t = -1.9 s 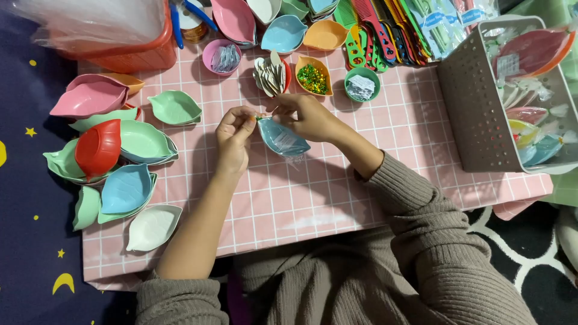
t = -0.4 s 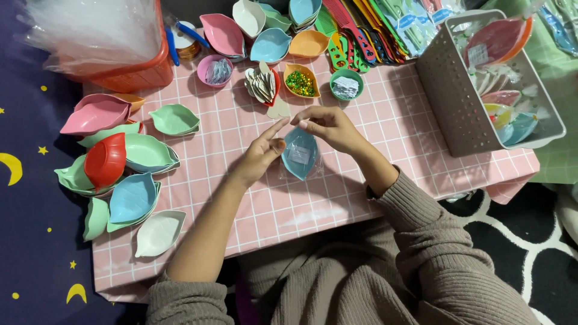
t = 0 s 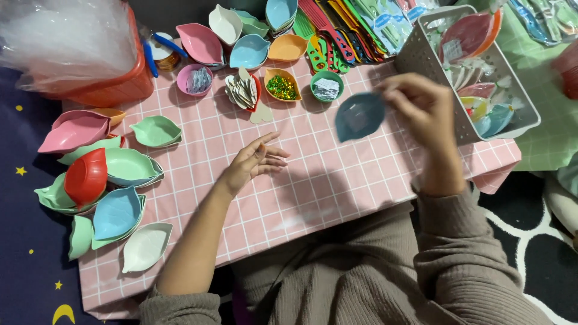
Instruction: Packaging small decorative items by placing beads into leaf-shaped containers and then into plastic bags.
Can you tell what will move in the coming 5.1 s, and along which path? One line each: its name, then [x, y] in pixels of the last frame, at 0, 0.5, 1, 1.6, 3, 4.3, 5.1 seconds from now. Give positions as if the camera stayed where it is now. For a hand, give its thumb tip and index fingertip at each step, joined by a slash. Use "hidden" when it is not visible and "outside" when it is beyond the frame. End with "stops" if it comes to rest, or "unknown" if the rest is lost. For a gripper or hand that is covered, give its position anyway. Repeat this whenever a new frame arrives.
blue leaf-shaped dish in a clear bag: [359, 116] [488, 23] [479, 12] [461, 34] [465, 31] stops
left hand: [264, 144]/[278, 134] [263, 143]/[279, 137] [262, 143]/[278, 138] [263, 143]/[279, 137] [235, 130]/[217, 113] [14, 64]/[19, 66] [233, 114]/[227, 104]
right hand: [379, 92]/[381, 91] outside outside [495, 11]/[483, 12] [288, 170]/[277, 143] [294, 168]/[280, 146] [297, 160]/[289, 134]

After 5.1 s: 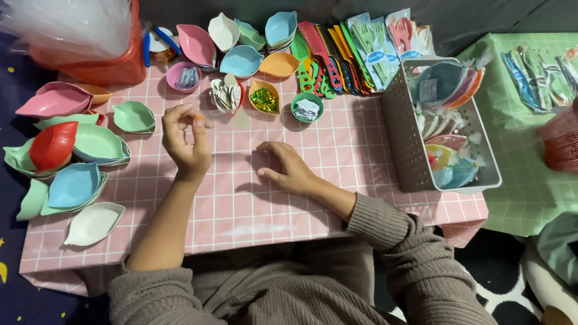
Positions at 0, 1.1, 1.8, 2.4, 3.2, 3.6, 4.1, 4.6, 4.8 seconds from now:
clear plastic bag: [215, 135] [250, 142] [290, 162] [275, 187] [265, 193] [274, 193] stops
white leaf-shaped dish: [94, 224] [94, 224] [94, 224] [94, 224] [94, 224] [94, 224] [94, 224] [113, 219] [147, 200]
left hand: [195, 117]/[190, 107] [229, 124]/[194, 88] [250, 150]/[254, 124] [265, 172]/[271, 135] [233, 122]/[238, 121] [189, 124]/[187, 117] [129, 206]/[66, 184] [135, 221]/[88, 202] [164, 200]/[131, 183]
right hand: [258, 173]/[257, 147] [276, 145]/[277, 146] [299, 129]/[273, 140] [270, 160]/[258, 146] [271, 167]/[279, 168] [279, 164]/[284, 165] stops

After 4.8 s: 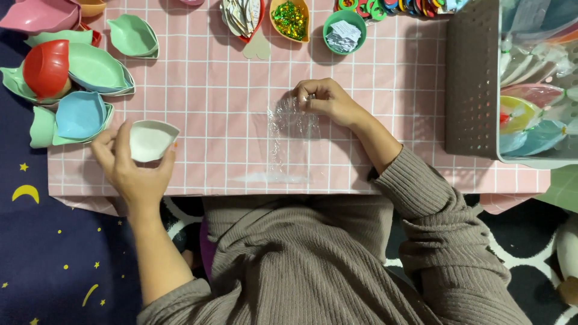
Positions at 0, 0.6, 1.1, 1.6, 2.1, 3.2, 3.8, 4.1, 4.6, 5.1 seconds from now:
clear plastic bag: [287, 141] [301, 140] [300, 139] [298, 139] [290, 142] [294, 144] [307, 140] [311, 135] [301, 130] [299, 129]
white leaf-shaped dish: [152, 141] [255, 70] [262, 79] [264, 75] [269, 82] [271, 88] [279, 104] [282, 98] [292, 75] [290, 83]
left hand: [170, 142]/[129, 122] [263, 99]/[250, 36] [272, 102]/[266, 52] [263, 79]/[258, 51] [248, 81]/[266, 52] [247, 79]/[264, 59] [265, 86]/[281, 69] [265, 79]/[261, 48] [281, 98]/[282, 72] [277, 97]/[284, 76]
right hand: [301, 107]/[307, 110] [307, 105]/[310, 110] [309, 106]/[314, 110] [306, 107]/[310, 111] [300, 109]/[303, 113] [295, 110]/[301, 111] [291, 105]/[296, 101] [299, 99]/[308, 98] [306, 85]/[306, 56] [320, 64]/[320, 56]

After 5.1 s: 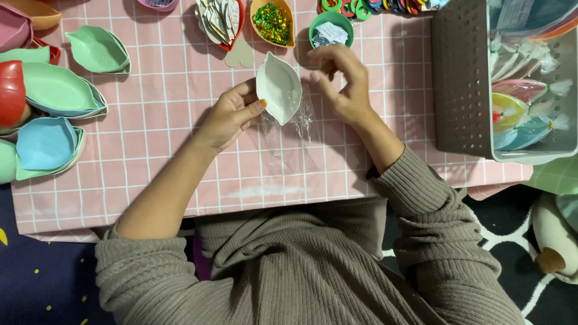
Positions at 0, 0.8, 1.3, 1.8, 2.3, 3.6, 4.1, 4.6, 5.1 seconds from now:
clear plastic bag: [291, 135] [291, 140] [291, 141] [291, 141] [292, 143] [289, 149] [289, 149] [289, 147] [287, 137]
white leaf-shaped dish: [278, 88] [284, 91] [285, 92] [284, 93] [287, 96] [289, 105] [289, 103] [289, 107] [286, 120]
small white paper label: hidden [328, 33] [333, 30] [348, 29] [325, 67] [288, 113] [288, 109] [289, 111] [285, 123]
left hand: [266, 104]/[270, 80] [270, 105]/[274, 79] [270, 105]/[273, 76] [271, 106]/[273, 76] [273, 108]/[274, 78] [278, 115]/[281, 82] [277, 114]/[279, 80] [276, 115]/[277, 81] [271, 103]/[275, 81]
right hand: [312, 71]/[310, 61] [341, 40]/[332, 37] [348, 45]/[342, 23] [353, 37]/[352, 33] [319, 74]/[331, 83] [296, 100]/[291, 99] [296, 90]/[296, 93] [294, 96]/[283, 70] [290, 108]/[280, 85]

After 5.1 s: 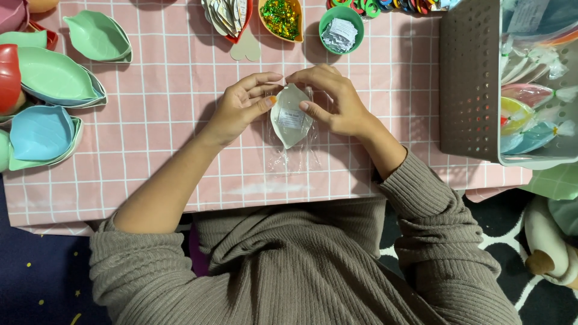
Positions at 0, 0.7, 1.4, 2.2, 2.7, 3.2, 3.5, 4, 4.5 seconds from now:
clear plastic bag: [293, 134] [293, 136] [290, 137] [287, 138] [286, 138] [284, 134] [283, 134] [278, 129] [276, 117]
white leaf-shaped dish: [292, 116] [292, 127] [290, 133] [289, 144] [288, 146] [287, 138] [286, 138] [280, 134] [277, 120]
small white paper label: [291, 119] [290, 131] [289, 136] [288, 147] [286, 152] [284, 142] [283, 142] [278, 137] [278, 123]
left hand: [277, 98]/[281, 76] [278, 99]/[275, 97] [279, 99]/[274, 98] [277, 97]/[272, 96] [276, 96]/[271, 96] [277, 98]/[277, 78] [284, 97]/[292, 83] [275, 94]/[283, 86] [265, 86]/[270, 79]
right hand: [297, 104]/[288, 80] [293, 107]/[287, 92] [288, 103]/[286, 100] [282, 110]/[283, 98] [284, 108]/[286, 103] [290, 99]/[293, 95] [288, 99]/[293, 97] [295, 90]/[298, 80] [303, 81]/[312, 65]

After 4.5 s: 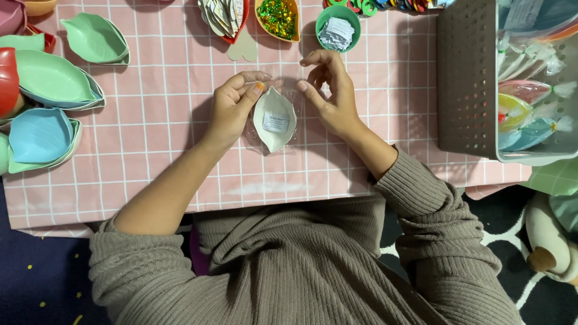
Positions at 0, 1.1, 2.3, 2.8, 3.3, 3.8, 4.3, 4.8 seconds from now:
clear plastic bag: [274, 116] [273, 128] [277, 131] [274, 133] [278, 131] [286, 135] [288, 136] [283, 135]
white leaf-shaped dish: [275, 119] [274, 130] [278, 134] [275, 136] [278, 133] [288, 137] [289, 137] [283, 137]
small white paper label: [275, 123] [274, 128] [276, 131] [276, 134] [279, 134] [287, 141] [288, 141] [282, 141]
left hand: [262, 86]/[267, 78] [280, 97]/[278, 95] [278, 104]/[280, 100] [271, 98]/[271, 95] [276, 103]/[276, 102] [279, 102]/[282, 102] [280, 104]/[279, 101] [275, 102]/[282, 104]
right hand: [300, 80]/[309, 64] [292, 86]/[286, 104] [279, 102]/[281, 112] [276, 104]/[278, 112] [280, 101]/[286, 112] [285, 103]/[291, 115] [285, 100]/[288, 113] [276, 107]/[283, 117]

